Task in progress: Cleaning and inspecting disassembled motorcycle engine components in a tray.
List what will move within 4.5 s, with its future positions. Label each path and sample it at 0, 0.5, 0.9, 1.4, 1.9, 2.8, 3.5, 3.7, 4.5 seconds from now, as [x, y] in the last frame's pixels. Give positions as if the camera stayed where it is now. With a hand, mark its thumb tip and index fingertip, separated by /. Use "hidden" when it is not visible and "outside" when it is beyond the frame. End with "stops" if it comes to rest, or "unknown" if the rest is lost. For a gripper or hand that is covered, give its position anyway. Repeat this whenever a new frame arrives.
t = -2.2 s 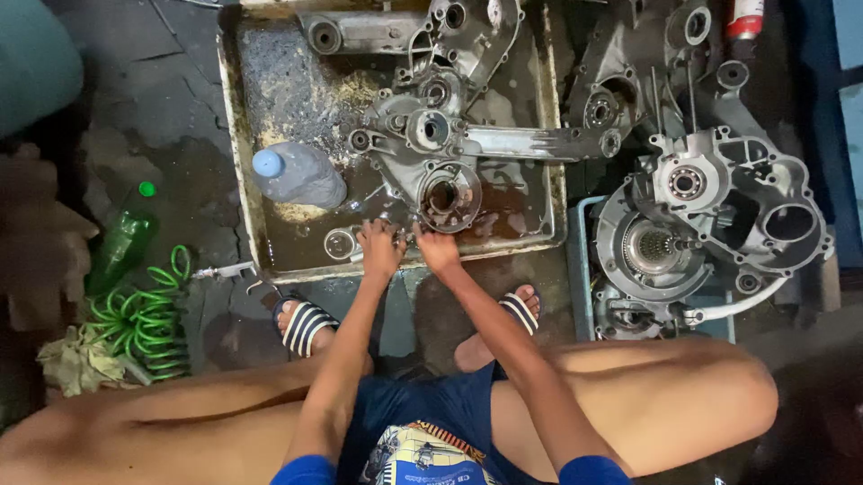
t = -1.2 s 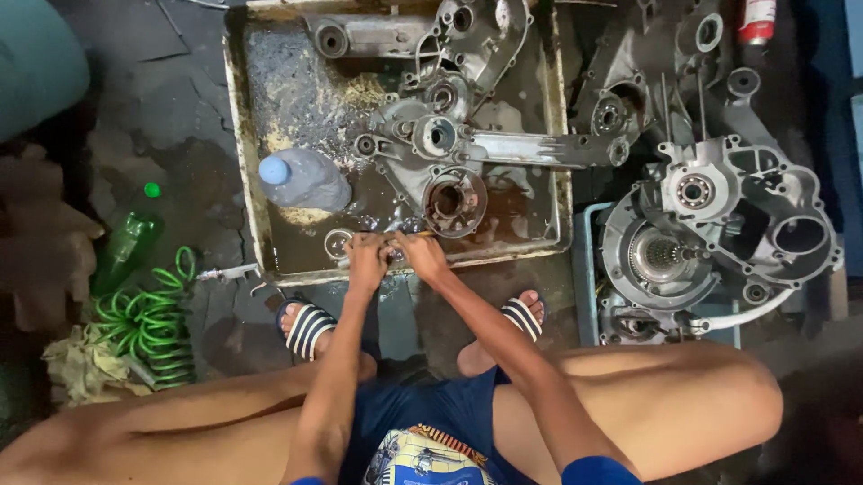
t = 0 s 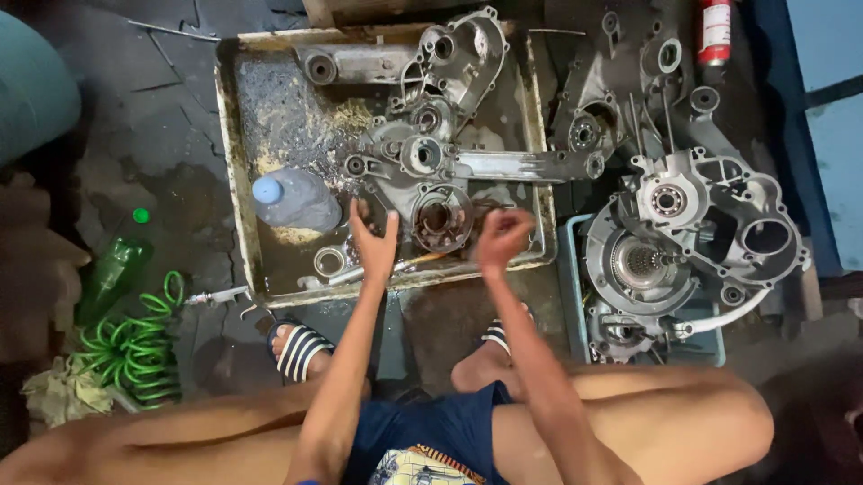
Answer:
metal engine casing with long arm: [445, 175] [446, 179] [440, 175] [445, 180] [451, 180] [452, 186] [460, 182] stops
left hand: [393, 213]/[351, 200] [369, 153]/[345, 167] [357, 151]/[352, 165] [363, 167]/[363, 183] [369, 165]/[368, 181] [366, 188]/[371, 201] [376, 178]/[375, 197] [380, 171]/[377, 187] [383, 151]/[376, 171]
right hand: [497, 210]/[503, 217] [553, 148]/[571, 144] [551, 145]/[572, 145] [558, 138]/[582, 137] [564, 134]/[584, 135] [561, 137]/[590, 133] [571, 120]/[588, 120] [572, 128]/[589, 132] [573, 156]/[586, 162]

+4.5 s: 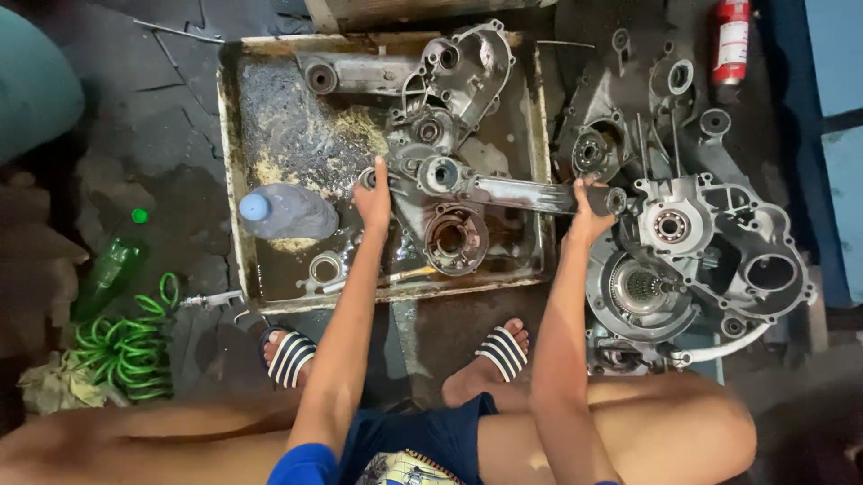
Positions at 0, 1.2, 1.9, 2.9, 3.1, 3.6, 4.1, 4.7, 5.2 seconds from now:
orange-handled cleaning brush: [411, 275] [411, 279] [416, 267] [428, 295] [417, 297] [412, 288] [400, 212] [408, 227] [399, 235]
left hand: [382, 164]/[375, 182] [410, 277]/[403, 263] [401, 275]/[404, 272] [415, 273]/[424, 271] [390, 252]/[393, 240] [364, 170]/[361, 151] [370, 168]/[365, 150] [366, 173]/[360, 154] [381, 176]/[368, 151]
right hand: [576, 177]/[590, 183] [418, 280]/[422, 273] [421, 278]/[417, 272] [416, 282]/[417, 282] [411, 287]/[414, 287] [406, 282]/[409, 288] [400, 194]/[389, 191] [407, 206]/[397, 206] [397, 213]/[388, 221]

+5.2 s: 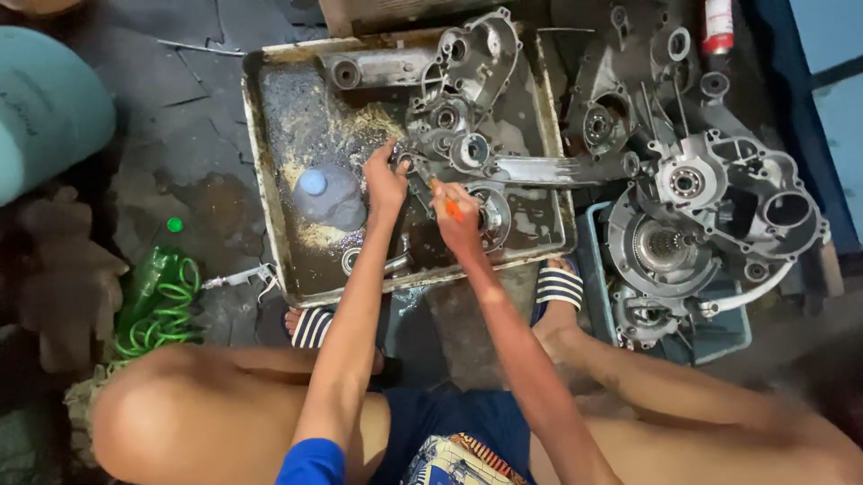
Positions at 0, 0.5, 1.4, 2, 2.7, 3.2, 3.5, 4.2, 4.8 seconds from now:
orange-handled cleaning brush: [446, 201] [448, 186] [436, 239] [461, 231] [458, 240] [438, 266] [462, 239] [446, 212] [433, 263]
right hand: [437, 186]/[428, 196] [429, 182]/[431, 177] [425, 235]/[422, 213] [446, 220]/[445, 213] [441, 233]/[435, 233] [426, 273]/[424, 260] [454, 227]/[445, 214] [438, 203]/[431, 187] [435, 259]/[428, 244]

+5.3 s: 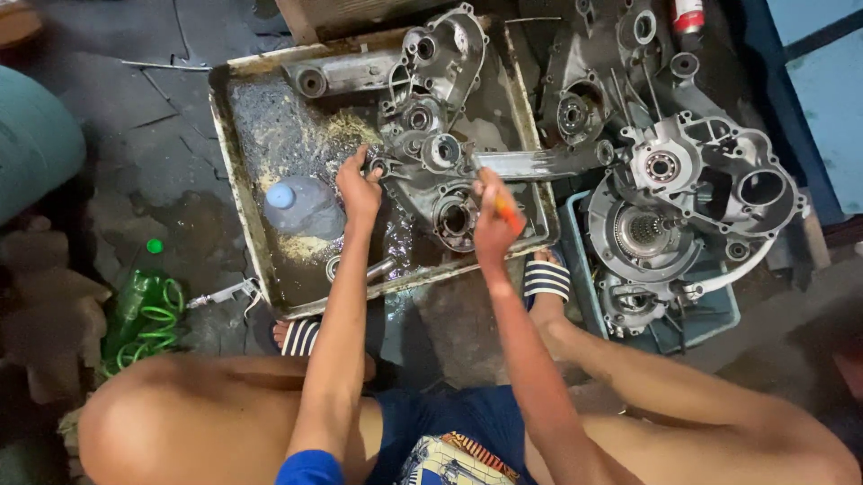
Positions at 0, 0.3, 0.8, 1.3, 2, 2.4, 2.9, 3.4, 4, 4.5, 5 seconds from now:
orange-handled cleaning brush: [499, 199] [494, 167] [504, 152] [488, 210] [421, 257] [428, 242] [446, 184] [418, 203] [428, 212] [426, 247] [427, 254]
right hand: [491, 186]/[482, 176] [472, 156]/[470, 158] [480, 151]/[476, 161] [470, 189]/[468, 196] [413, 254]/[424, 267] [419, 231]/[424, 251] [438, 177]/[429, 197] [409, 195]/[417, 205] [421, 201]/[423, 221] [413, 237]/[418, 253] [416, 246]/[421, 259]

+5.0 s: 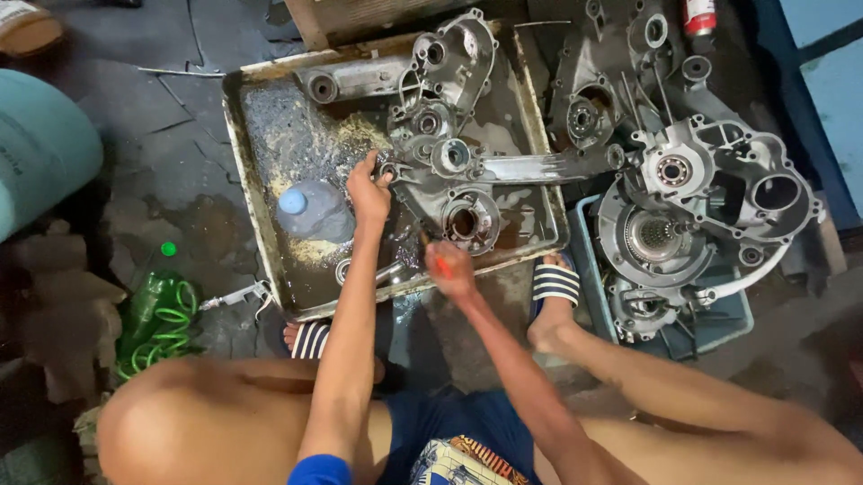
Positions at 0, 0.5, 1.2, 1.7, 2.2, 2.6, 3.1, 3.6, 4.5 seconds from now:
orange-handled cleaning brush: [437, 257] [496, 216] [519, 215] [418, 284] [459, 266] [480, 226] [489, 222] [488, 221] [478, 222]
right hand: [426, 249]/[431, 262] [487, 203]/[475, 225] [511, 205]/[500, 216] [406, 277]/[414, 273] [450, 258]/[448, 265] [466, 220]/[467, 243] [481, 226]/[487, 242] [479, 224]/[487, 244] [463, 221]/[477, 242]

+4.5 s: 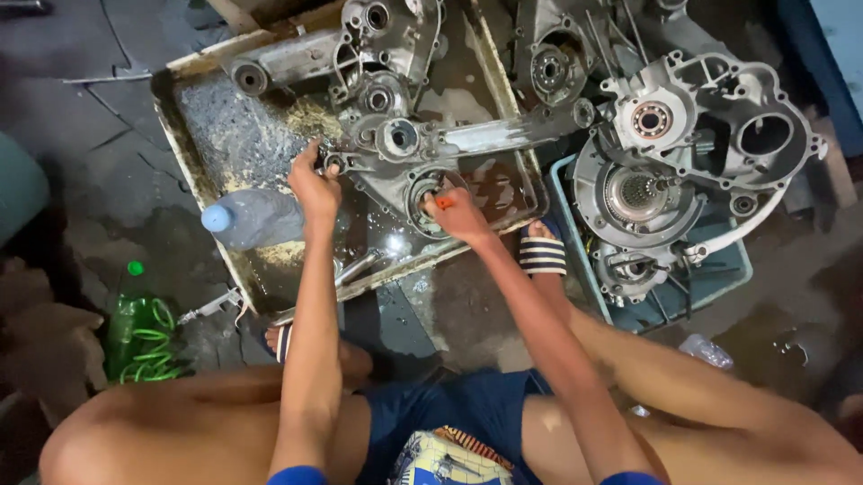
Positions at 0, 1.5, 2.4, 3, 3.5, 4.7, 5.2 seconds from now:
orange-handled cleaning brush: [441, 202] [447, 226] [532, 209] [481, 203] [450, 190] [468, 217] [460, 219]
right hand: [425, 203]/[443, 224] [434, 234]/[456, 241] [526, 200]/[525, 223] [468, 193]/[476, 212] [439, 182]/[452, 208] [460, 217]/[469, 232] [454, 214]/[465, 228]

